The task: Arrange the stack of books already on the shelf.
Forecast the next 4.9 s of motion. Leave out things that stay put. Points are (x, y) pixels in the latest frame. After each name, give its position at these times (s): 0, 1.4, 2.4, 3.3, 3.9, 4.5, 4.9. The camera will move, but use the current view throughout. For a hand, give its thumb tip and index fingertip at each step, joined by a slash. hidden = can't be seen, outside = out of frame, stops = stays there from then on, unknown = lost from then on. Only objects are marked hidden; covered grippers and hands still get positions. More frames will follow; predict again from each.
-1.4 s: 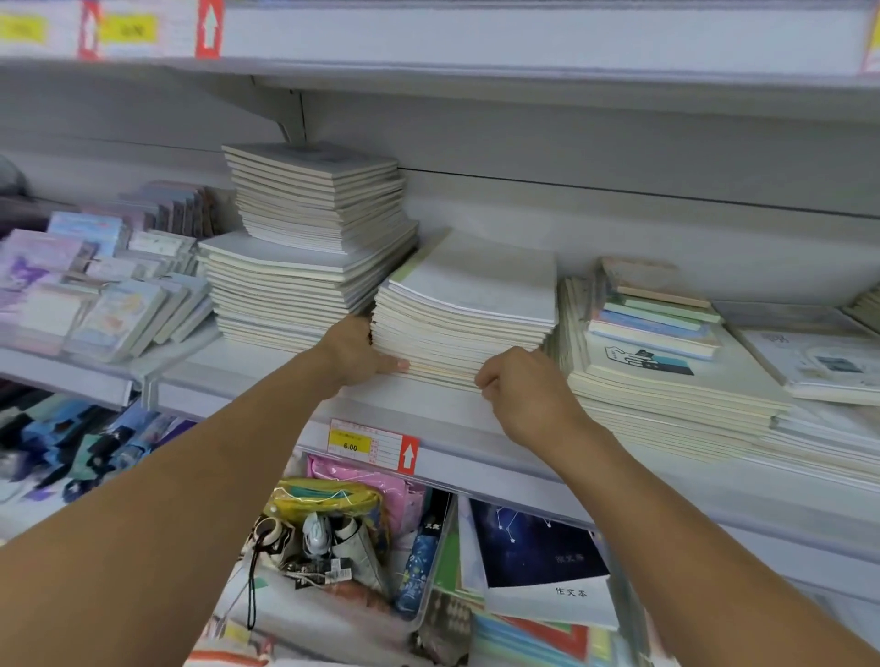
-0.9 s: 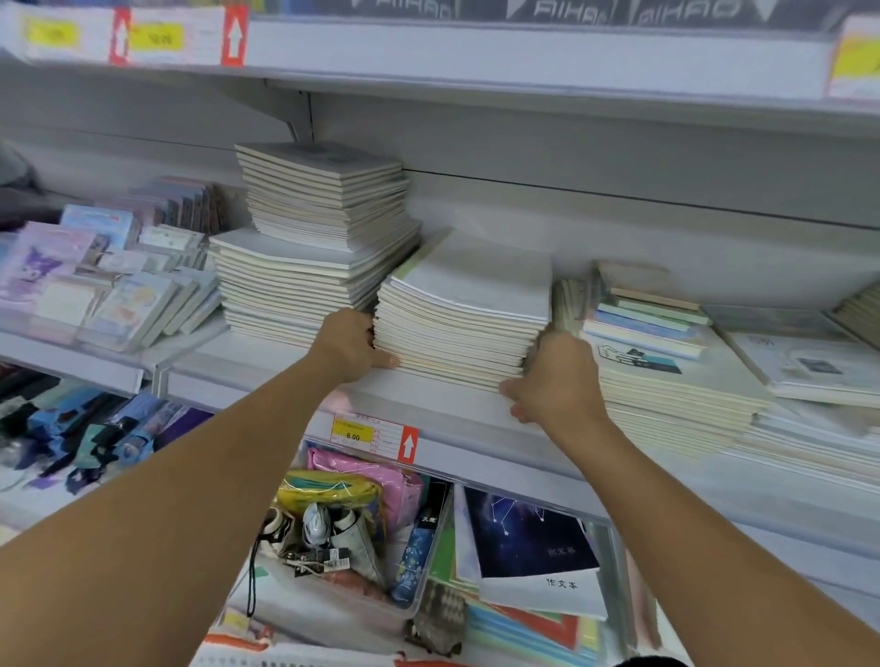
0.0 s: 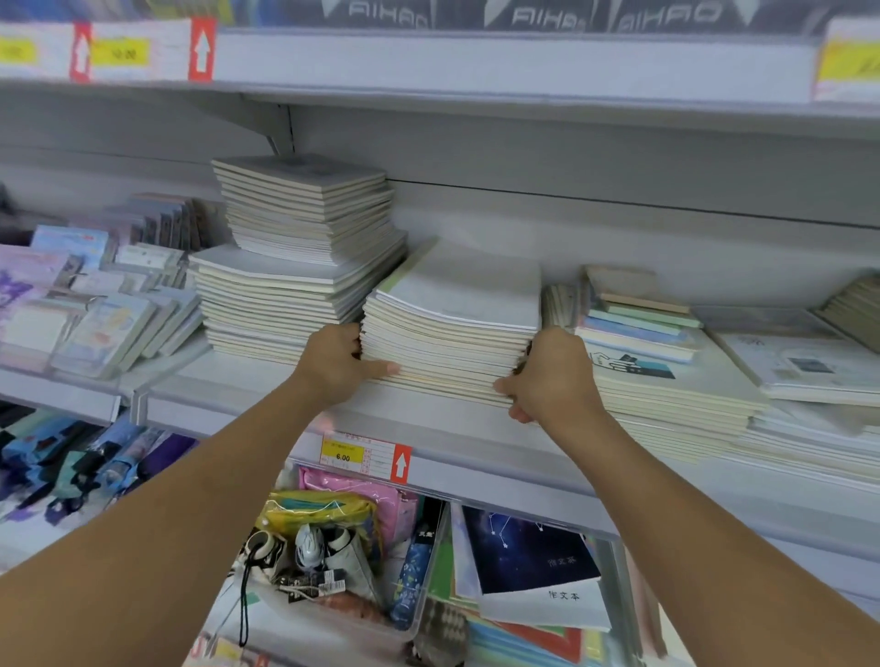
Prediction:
stack of white notebooks with green spines: (454, 325) (460, 322) (464, 326) (411, 325) stops
stack of large grey notebooks: (291, 300) (291, 300) (291, 300) (291, 300) (279, 309) stops
left hand: (400, 371)/(384, 350) (396, 277)/(362, 281) (383, 284)/(389, 292) (217, 260)/(178, 260) (204, 256)/(214, 267) (224, 259)/(221, 261) (256, 326)/(229, 300)
right hand: (491, 395)/(516, 383) (520, 260)/(499, 290) (547, 277)/(504, 311) (278, 321)/(343, 301) (305, 285)/(359, 265) (336, 262)/(337, 291) (330, 347)/(344, 360)

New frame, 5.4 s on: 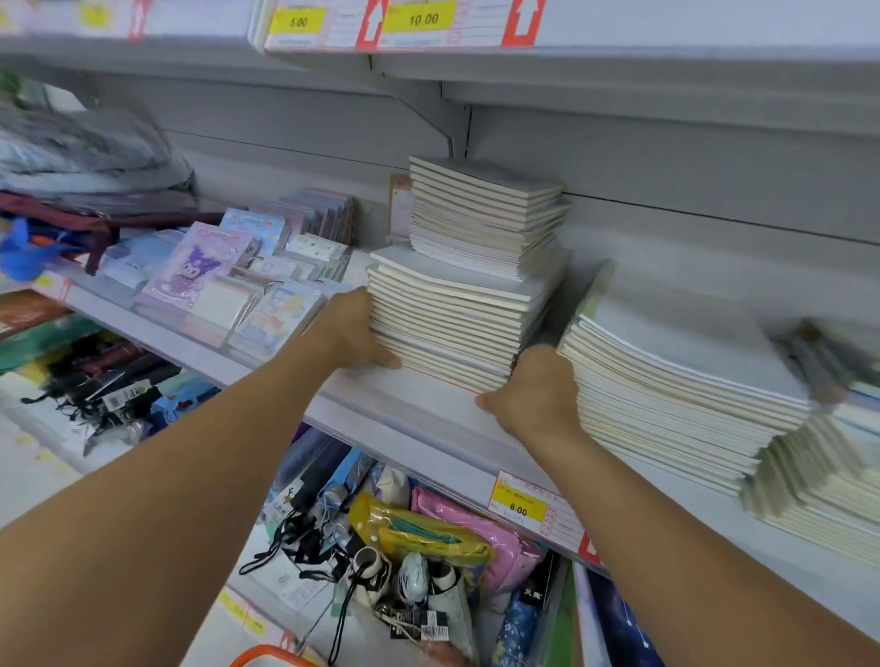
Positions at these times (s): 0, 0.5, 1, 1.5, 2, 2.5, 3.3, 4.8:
stack of large grey notebooks: (457, 319) (456, 321) (457, 323) (460, 344) stops
left hand: (401, 363)/(381, 308) (409, 362)/(381, 316) (450, 313)/(368, 278) (460, 263)/(416, 223) (470, 261)/(423, 226) (504, 158)/(474, 197) (419, 142)/(421, 183) (435, 143)/(409, 181)
right hand: (480, 396)/(512, 390) (505, 390)/(514, 386) (459, 336)/(484, 348) (493, 274)/(533, 272) (505, 271)/(532, 283) (561, 193)/(549, 214) (595, 134)/(518, 196) (609, 151)/(534, 201)

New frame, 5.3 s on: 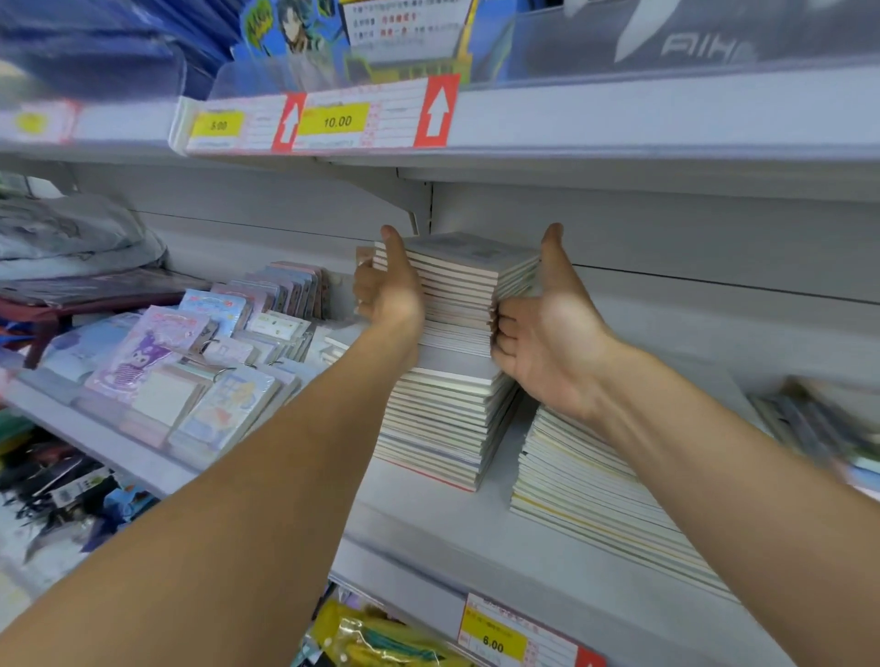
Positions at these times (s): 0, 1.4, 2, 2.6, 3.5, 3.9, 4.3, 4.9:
stack of small grey notebooks: (458, 293) (435, 292) stops
left hand: (380, 225)/(369, 262) (421, 310)/(412, 294) (429, 291)/(421, 285) (353, 198)/(395, 252) (454, 269)/(402, 208) (414, 333)/(390, 300) (408, 315)/(374, 321) (415, 340)/(417, 312)
right hand: (541, 222)/(475, 295) (471, 309)/(496, 355) (478, 305)/(492, 342) (540, 212)/(467, 253) (543, 200)/(496, 237) (453, 362)/(492, 350) (471, 344)/(486, 358) (494, 356)/(499, 338)

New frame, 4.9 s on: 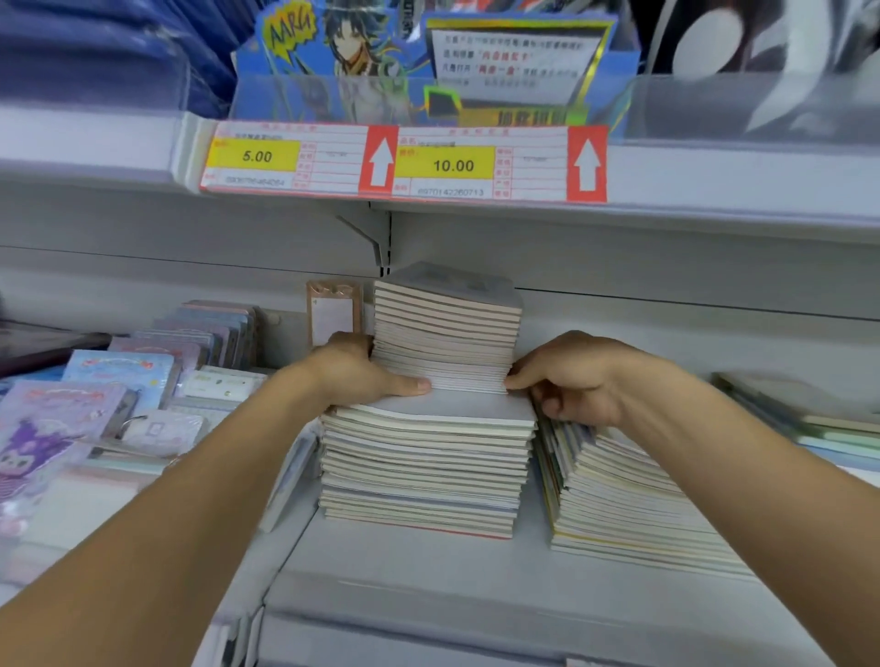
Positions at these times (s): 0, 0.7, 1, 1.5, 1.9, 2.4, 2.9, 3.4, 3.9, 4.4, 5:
left hand: (438, 388)/(407, 353) (426, 387)/(406, 346) (429, 390)/(404, 346) (428, 355)/(408, 325) (402, 373)/(398, 362) (400, 414)/(380, 387) (364, 399)/(364, 365) (378, 397)/(371, 393) (378, 407)/(368, 398) (393, 438)/(369, 399) (675, 457)/(621, 403)
right hand: (509, 392)/(508, 373) (527, 367)/(513, 350) (522, 378)/(505, 358) (495, 351)/(501, 368) (505, 380)/(494, 386) (547, 358)/(469, 390) (539, 406)/(487, 395) (537, 409)/(490, 417) (554, 393)/(491, 398) (551, 391)/(458, 410) (725, 365)/(721, 416)

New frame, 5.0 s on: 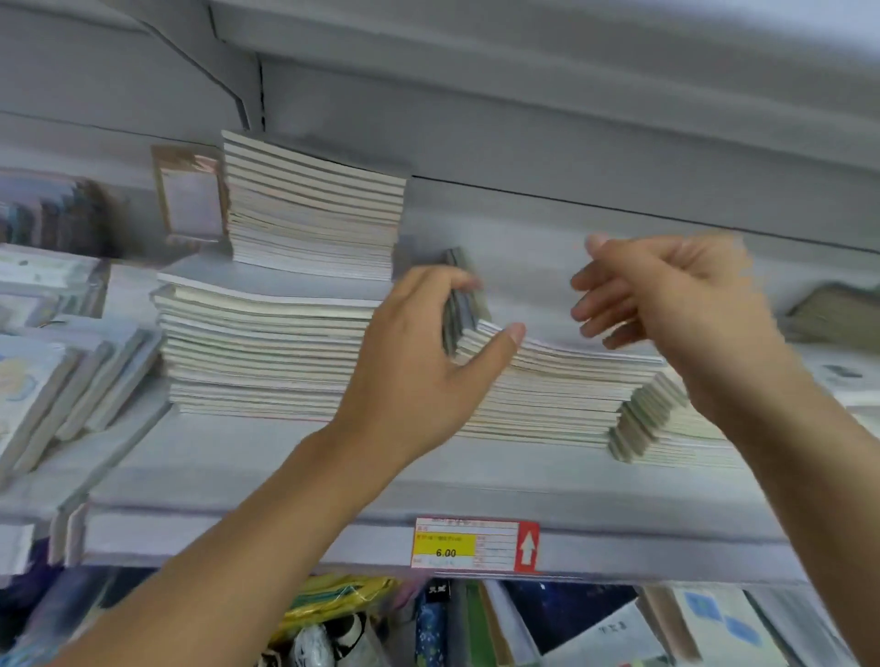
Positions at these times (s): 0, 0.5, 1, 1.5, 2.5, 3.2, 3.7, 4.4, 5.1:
stack of white notebooks with green spines: (550, 360) (548, 356) (536, 353) stops
left hand: (528, 328)/(487, 279) (535, 427)/(497, 325) (514, 445)/(486, 337) unknown
right hand: (587, 235)/(578, 290) (627, 262)/(602, 318) (629, 266)/(580, 298) (631, 273)/(573, 300) (591, 375)/(586, 342) (522, 264)/(543, 269) (553, 258)/(543, 287) (573, 384)/(557, 324) (585, 424)/(590, 363)

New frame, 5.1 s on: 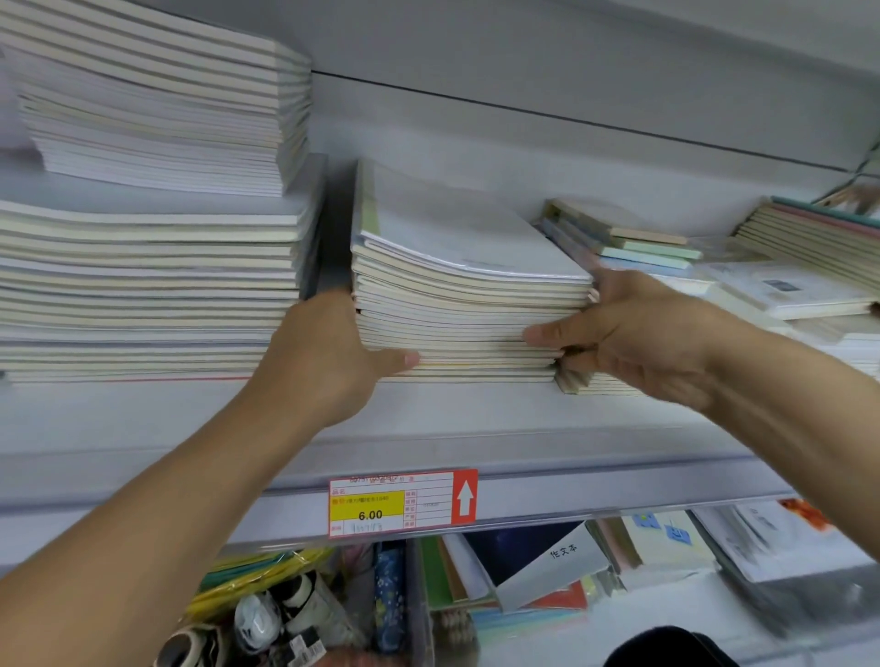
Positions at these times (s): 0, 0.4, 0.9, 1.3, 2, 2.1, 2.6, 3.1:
stack of white notebooks with green spines: (467, 278) (465, 281) (463, 280) (461, 279) (438, 277) (429, 276) (446, 278) (465, 277)
left hand: (419, 350)/(399, 298) (411, 339)/(376, 305) (408, 352)/(380, 315) (390, 388)/(366, 342) (423, 301)/(347, 272) (417, 194)/(353, 138) (412, 232)/(407, 175) (433, 257)/(390, 203)
right hand: (525, 357)/(532, 290) (531, 377)/(568, 303) (543, 355)/(570, 310) (541, 387)/(585, 267) (441, 328)/(475, 225) (410, 292)/(422, 197) (461, 229)/(463, 206) (591, 149)/(533, 227)

